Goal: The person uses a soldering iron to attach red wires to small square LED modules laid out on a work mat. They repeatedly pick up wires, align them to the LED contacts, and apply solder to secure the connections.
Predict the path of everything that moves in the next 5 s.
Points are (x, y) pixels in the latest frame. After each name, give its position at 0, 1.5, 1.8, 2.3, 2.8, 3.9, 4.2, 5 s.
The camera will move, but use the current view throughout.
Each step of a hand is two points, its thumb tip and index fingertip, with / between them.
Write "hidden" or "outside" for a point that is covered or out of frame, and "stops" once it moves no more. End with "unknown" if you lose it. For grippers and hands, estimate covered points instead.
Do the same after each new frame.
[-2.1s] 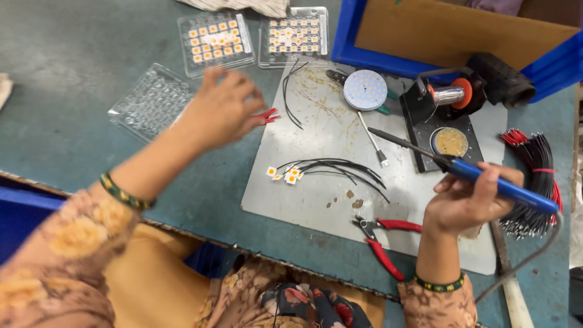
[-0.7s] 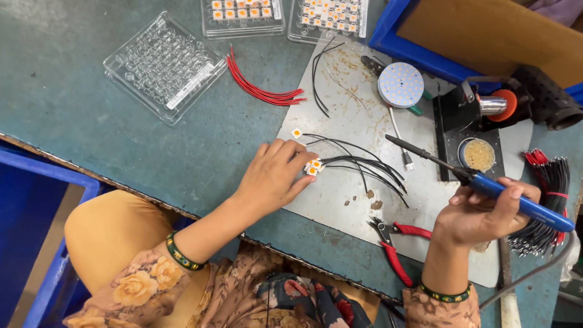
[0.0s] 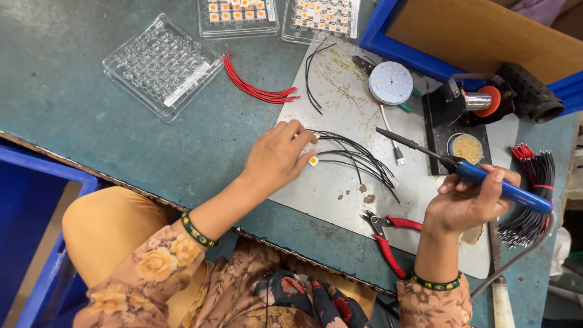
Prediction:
square LED module with black wire: hidden (330, 183) (327, 179) (328, 165) (327, 168) (321, 180) stops
cluster of square LED modules with black wires: (308, 148) (317, 136) stops
left hand: (313, 154)/(312, 141) (321, 185)/(323, 177) (316, 185)/(321, 174) (317, 173)/(322, 162) (322, 176)/(321, 163) (318, 197)/(316, 186) (287, 142)/(286, 130) (271, 105)/(267, 98)
right hand: (506, 175)/(484, 177) (508, 173)/(487, 175) (507, 174)/(484, 174) (505, 170)/(485, 172) (501, 169)/(483, 170) (497, 168)/(476, 173) (497, 169)/(477, 174) (499, 160)/(486, 163)

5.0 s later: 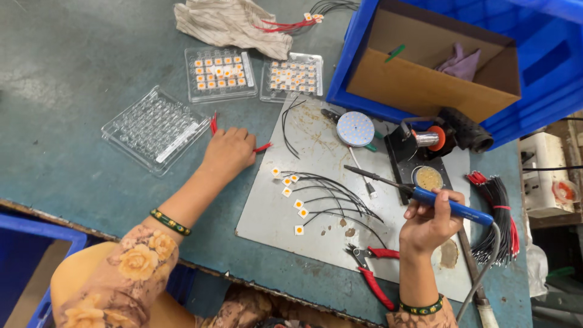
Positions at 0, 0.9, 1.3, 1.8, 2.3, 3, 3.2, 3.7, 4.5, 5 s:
blue soldering iron: (421, 194) (418, 204) (393, 243) (374, 248) (386, 247) (363, 258) (355, 260) (353, 261) (345, 261) (362, 261)
small bunch of red wires: (232, 144) (231, 207) (230, 223) stops
single red wire: hidden hidden (250, 261) (271, 268) (267, 256) (258, 276) stops
square LED module with black wire: (299, 230) (299, 230) (299, 230) (299, 230) (296, 243) (303, 252) stops
left hand: (252, 149)/(249, 144) (258, 211)/(257, 207) (283, 256)/(279, 252) (305, 265)/(302, 247) (295, 254)/(297, 242) (290, 260)/(282, 259) stops
right hand: (452, 187)/(443, 190) (449, 198)/(438, 204) (414, 241)/(420, 237) (386, 252)/(398, 243) (403, 250)/(412, 243) (374, 266)/(389, 253) (364, 269)/(378, 257) (360, 269)/(373, 260) (350, 267)/(363, 258) (372, 265)/(386, 255)

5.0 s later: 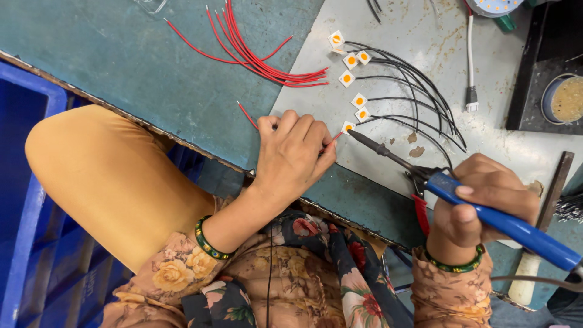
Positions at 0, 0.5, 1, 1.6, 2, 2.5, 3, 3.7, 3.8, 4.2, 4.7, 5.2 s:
blue soldering iron: (444, 186) (425, 188) (420, 188) (430, 184) (421, 188) (419, 185) (443, 185) (516, 189) (525, 190) (569, 217) outside outside
single red wire: (286, 145) (285, 144) (285, 145) (286, 145) (285, 145) (285, 145) (283, 145) (294, 161) stops
square LED module with black wire: (348, 128) (348, 128) (348, 128) (348, 128) (348, 128) (348, 128) (345, 130) (363, 139) stops
left hand: (333, 143)/(322, 144) (331, 142)/(320, 144) (331, 142)/(324, 140) (331, 142)/(322, 143) (330, 142)/(320, 144) (329, 140)/(319, 142) (329, 141)/(318, 144) (248, 236)/(225, 212) (260, 233)/(244, 211) (264, 189)/(249, 178) (180, 157)/(193, 141) outside
right hand: (463, 201)/(485, 191) (439, 205)/(459, 194) (428, 206)/(445, 194) (451, 200)/(473, 192) (436, 206)/(457, 195) (434, 196)/(455, 189) (472, 200)/(488, 194) (551, 221)/(568, 196) (560, 223)/(574, 196) outside outside outside

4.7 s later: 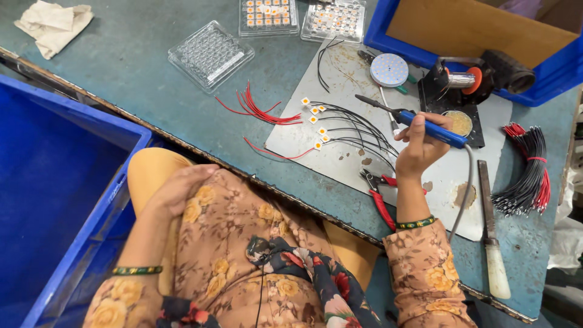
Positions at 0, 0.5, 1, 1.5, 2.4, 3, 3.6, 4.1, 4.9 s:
blue soldering iron: (410, 119) (421, 131) (440, 126) (436, 120) (436, 117) (448, 108) (493, 114) (464, 142) (433, 112)
single red wire: (277, 155) (277, 155) (277, 155) (277, 158) (280, 157) (248, 116) outside outside hidden
square LED module with black wire: (318, 146) (318, 146) (318, 146) (326, 153) (326, 150) (288, 95) outside outside outside
left hand: (207, 173)/(216, 169) (62, 124)/(41, 109) (300, 145)/(296, 132) (316, 150)/(315, 145) (316, 145)/(315, 138) (283, 85)/(280, 78) outside outside (312, 143)/(313, 123)
right hand: (421, 111)/(424, 112) (438, 126)/(441, 127) (462, 128)/(459, 131) (455, 122)/(458, 123) (454, 118)/(456, 118) (471, 111)/(466, 114) (522, 124)/(506, 125) (529, 119)/(514, 126) (431, 92)/(426, 97)

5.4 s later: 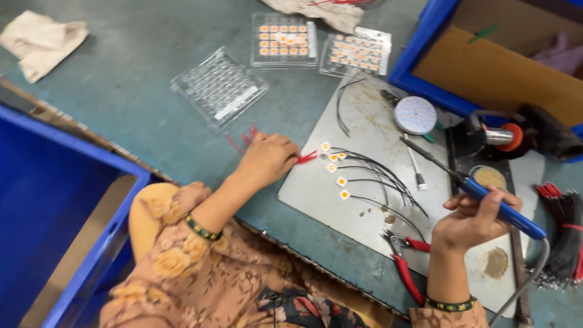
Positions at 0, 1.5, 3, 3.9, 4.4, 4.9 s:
blue soldering iron: (474, 189) (420, 249) (409, 251) (404, 250) (400, 250) (390, 243)
left hand: (295, 163)/(296, 158) (331, 217)/(329, 210) (330, 216)/(330, 210) (326, 215)/(329, 210) stops
right hand: (508, 188)/(492, 192) (439, 261)/(452, 256) (426, 258)/(438, 255) (419, 256)/(435, 254) (414, 255)/(436, 255) (399, 242)/(417, 243)

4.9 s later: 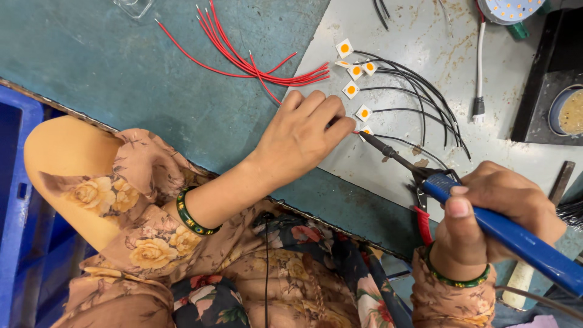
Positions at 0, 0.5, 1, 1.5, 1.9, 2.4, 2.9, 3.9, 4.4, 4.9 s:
blue soldering iron: (442, 189) (453, 192) (446, 191) (443, 194) (440, 191) (448, 193) (439, 192) (473, 198) (581, 146) outside
single red wire: (289, 111) (288, 111) (288, 109) (287, 110) (287, 109) (285, 109) (287, 110) (287, 111) (289, 116) (304, 132)
square LED module with black wire: (366, 133) (366, 133) (366, 133) (366, 133) (366, 133) (366, 133) (366, 133) (363, 133) (364, 138) (369, 146)
left hand: (339, 132)/(346, 126) (339, 132)/(346, 124) (338, 132)/(345, 125) (339, 132)/(345, 125) (338, 132)/(345, 125) (337, 132)/(344, 125) (336, 131)/(343, 126) (339, 132)/(343, 126) (338, 143)/(344, 135) (315, 89)/(310, 68)
right hand: (460, 194)/(486, 195) (488, 200)/(509, 206) (475, 195)/(499, 197) (475, 200)/(497, 201) (468, 197)/(491, 197) (484, 200)/(506, 205) (469, 201)/(493, 203) (522, 210)/(530, 210) (575, 182)/(550, 168) outside

